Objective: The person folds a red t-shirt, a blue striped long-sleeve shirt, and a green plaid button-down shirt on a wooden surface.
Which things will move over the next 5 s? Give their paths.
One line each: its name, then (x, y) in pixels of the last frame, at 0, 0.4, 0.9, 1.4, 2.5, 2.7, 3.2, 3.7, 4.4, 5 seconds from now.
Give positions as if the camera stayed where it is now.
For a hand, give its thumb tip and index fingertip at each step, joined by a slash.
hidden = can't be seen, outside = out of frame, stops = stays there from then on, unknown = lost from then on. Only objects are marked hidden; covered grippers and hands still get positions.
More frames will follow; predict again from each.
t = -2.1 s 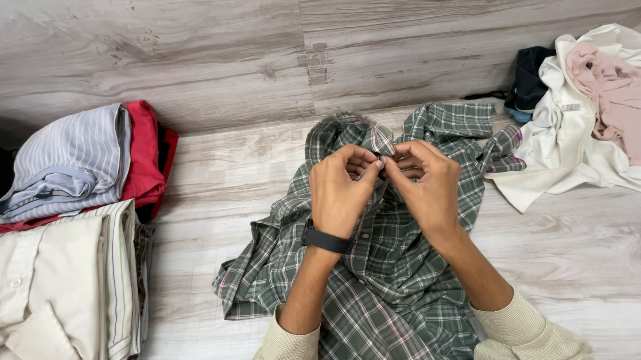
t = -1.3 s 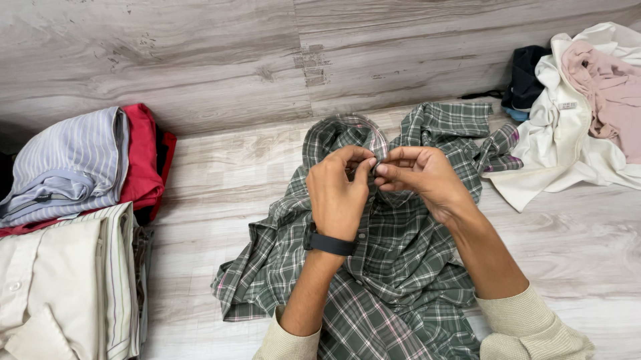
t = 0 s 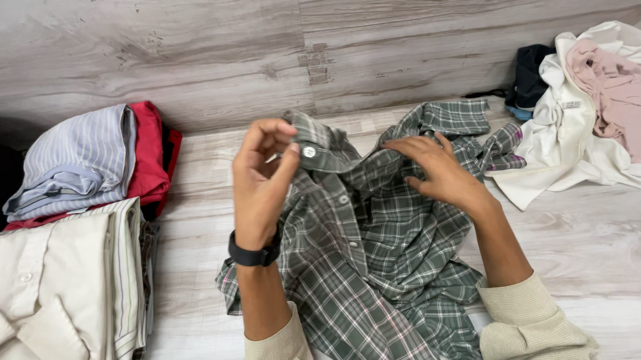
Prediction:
green plaid button-down shirt: (381, 245) (363, 251) (361, 212) (360, 220) (380, 187) (374, 181) (335, 215) (319, 230) (352, 249) (365, 246)
left hand: (296, 147)/(292, 133) (128, 172)/(115, 169) (201, 140)/(205, 140) (162, 85)/(171, 78) (332, 262)/(319, 215) (292, 248)/(313, 215) (159, 239)/(177, 230) (302, 234)/(293, 206) (264, 163)/(238, 159) (269, 156)/(262, 157)
right hand: (405, 183)/(384, 145) (400, 180)/(391, 150) (464, 39)/(467, 35) (508, 172)/(522, 164) (418, 248)/(440, 214) (462, 229)/(461, 210) (486, 285)/(476, 279) (371, 247)/(369, 210) (411, 228)/(427, 228) (456, 205)/(485, 198)

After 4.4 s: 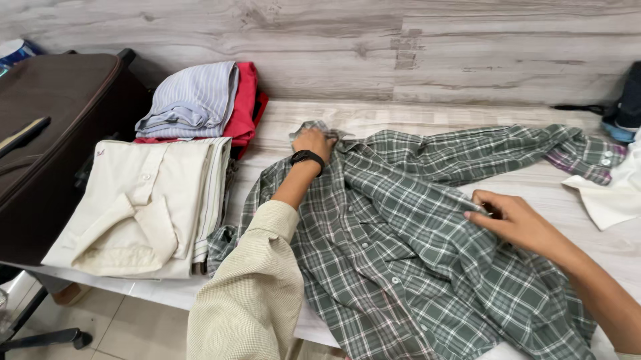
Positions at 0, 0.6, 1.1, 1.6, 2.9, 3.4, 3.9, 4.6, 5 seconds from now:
green plaid button-down shirt: (401, 230) (415, 226) (392, 232) (416, 234) (427, 243) (417, 232) stops
left hand: (335, 138)/(313, 131) (341, 132)/(334, 132) (308, 120)/(303, 113) (323, 162)/(300, 143) (371, 169)/(372, 162) (383, 174)/(382, 171) stops
right hand: (467, 218)/(483, 222) (521, 197)/(555, 195) (448, 334)/(417, 309) (448, 187)/(444, 164) (379, 183)/(402, 175) (391, 179)/(396, 173) (397, 168)/(398, 167) (389, 175)/(390, 160) (388, 177)/(390, 161)

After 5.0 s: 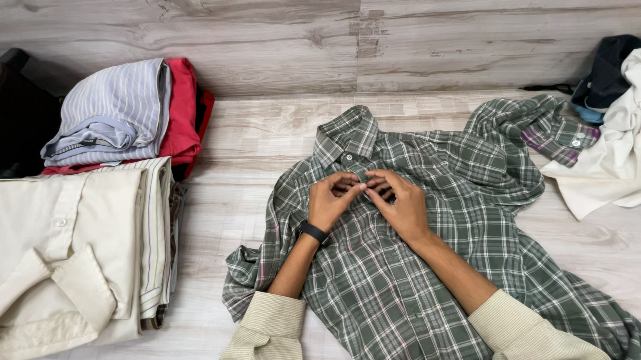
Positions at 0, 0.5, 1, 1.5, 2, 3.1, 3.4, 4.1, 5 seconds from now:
left hand: (363, 187)/(356, 179) (357, 187)/(353, 186) (359, 189)/(351, 182) (356, 187)/(344, 177) (350, 164)/(340, 159) (377, 205)/(373, 204) (377, 198)/(373, 194) (373, 193)/(372, 191) (369, 195)/(366, 195)
right hand: (368, 191)/(369, 173) (369, 192)/(368, 175) (371, 190)/(366, 181) (356, 210)/(360, 179) (385, 202)/(391, 171) (385, 197)/(387, 193) (382, 196)/(383, 193) (383, 196)/(379, 190) (377, 201)/(378, 192)

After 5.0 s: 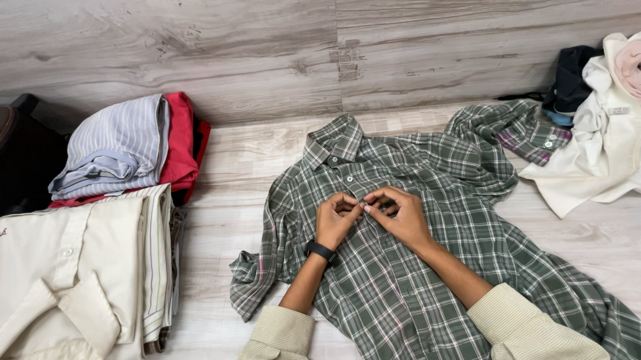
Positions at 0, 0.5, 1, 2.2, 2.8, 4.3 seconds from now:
green plaid button-down shirt: (396, 250) (397, 251) (400, 251) (432, 258) (393, 198) (390, 199)
left hand: (360, 203)/(357, 204) (361, 207)/(356, 205) (363, 212)/(357, 207) (271, 283)/(263, 261) (99, 97)/(97, 90) (339, 238)/(314, 193)
right hand: (367, 208)/(366, 199) (370, 204)/(368, 198) (372, 210)/(373, 208) (537, 126)/(542, 119) outside (574, 171)/(561, 168)

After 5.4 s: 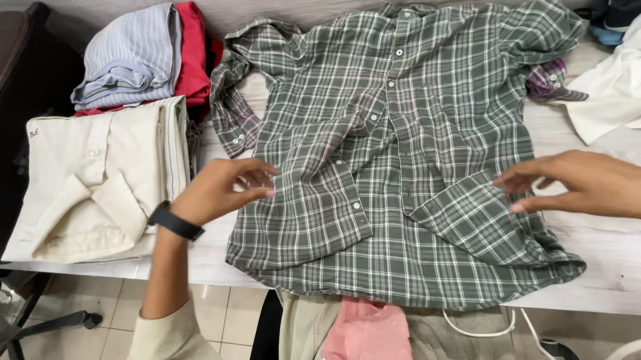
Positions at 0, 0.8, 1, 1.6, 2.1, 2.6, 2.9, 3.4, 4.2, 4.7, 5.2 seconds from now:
green plaid button-down shirt: (391, 150) (390, 153) (393, 159) (400, 156) (404, 145) (403, 145) (402, 146) (401, 147) (399, 149) (399, 154) (396, 148)
left hand: (271, 195)/(276, 176) (362, 286)/(386, 277) (376, 223)/(385, 216) (392, 138)/(387, 134) (400, 142)/(400, 139) (400, 143)/(399, 140) (400, 142)/(399, 140) (398, 140)/(397, 139) (394, 147)/(390, 146) (395, 146)/(389, 138) (333, 135)/(329, 108)
right hand: (511, 213)/(503, 188) (438, 281)/(425, 267) (408, 208)/(400, 208) (413, 146)/(420, 138) (407, 148)/(410, 140) (410, 146)/(413, 137) (407, 148)/(409, 138) (408, 148)/(404, 145) (406, 148)/(402, 144) (407, 149)/(403, 144) (464, 154)/(490, 123)

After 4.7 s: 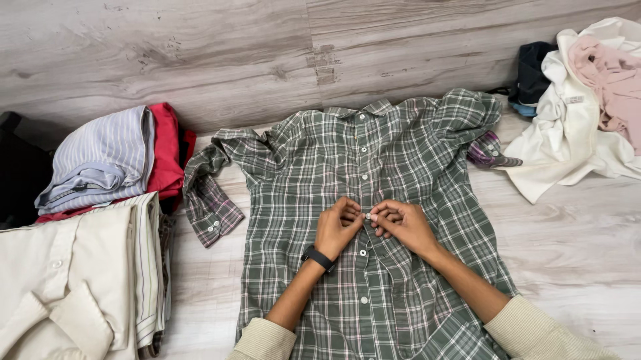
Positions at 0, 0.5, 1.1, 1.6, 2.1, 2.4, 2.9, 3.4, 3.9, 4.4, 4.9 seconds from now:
green plaid button-down shirt: (369, 222) (365, 216) (353, 209) (356, 213) (357, 210) (355, 210) (355, 212) (355, 212) (351, 214) (345, 210) (346, 216)
left hand: (364, 216)/(358, 208) (305, 209)/(298, 183) (289, 172)/(279, 155) (347, 195)/(341, 193) (351, 197)/(350, 194) (350, 197)/(349, 195) (351, 198)/(347, 194) (349, 202)/(345, 201) (352, 203)/(354, 184) (338, 188)/(337, 170) (338, 209)/(335, 209)
right hand: (375, 217)/(371, 213) (426, 217)/(443, 187) (397, 168)/(408, 144) (359, 201)/(367, 193) (360, 198)/(358, 193) (359, 199)/(357, 196) (357, 205)/(357, 198) (356, 204)/(356, 198) (359, 208)/(357, 200) (426, 298)/(429, 272) (348, 228)/(357, 213)

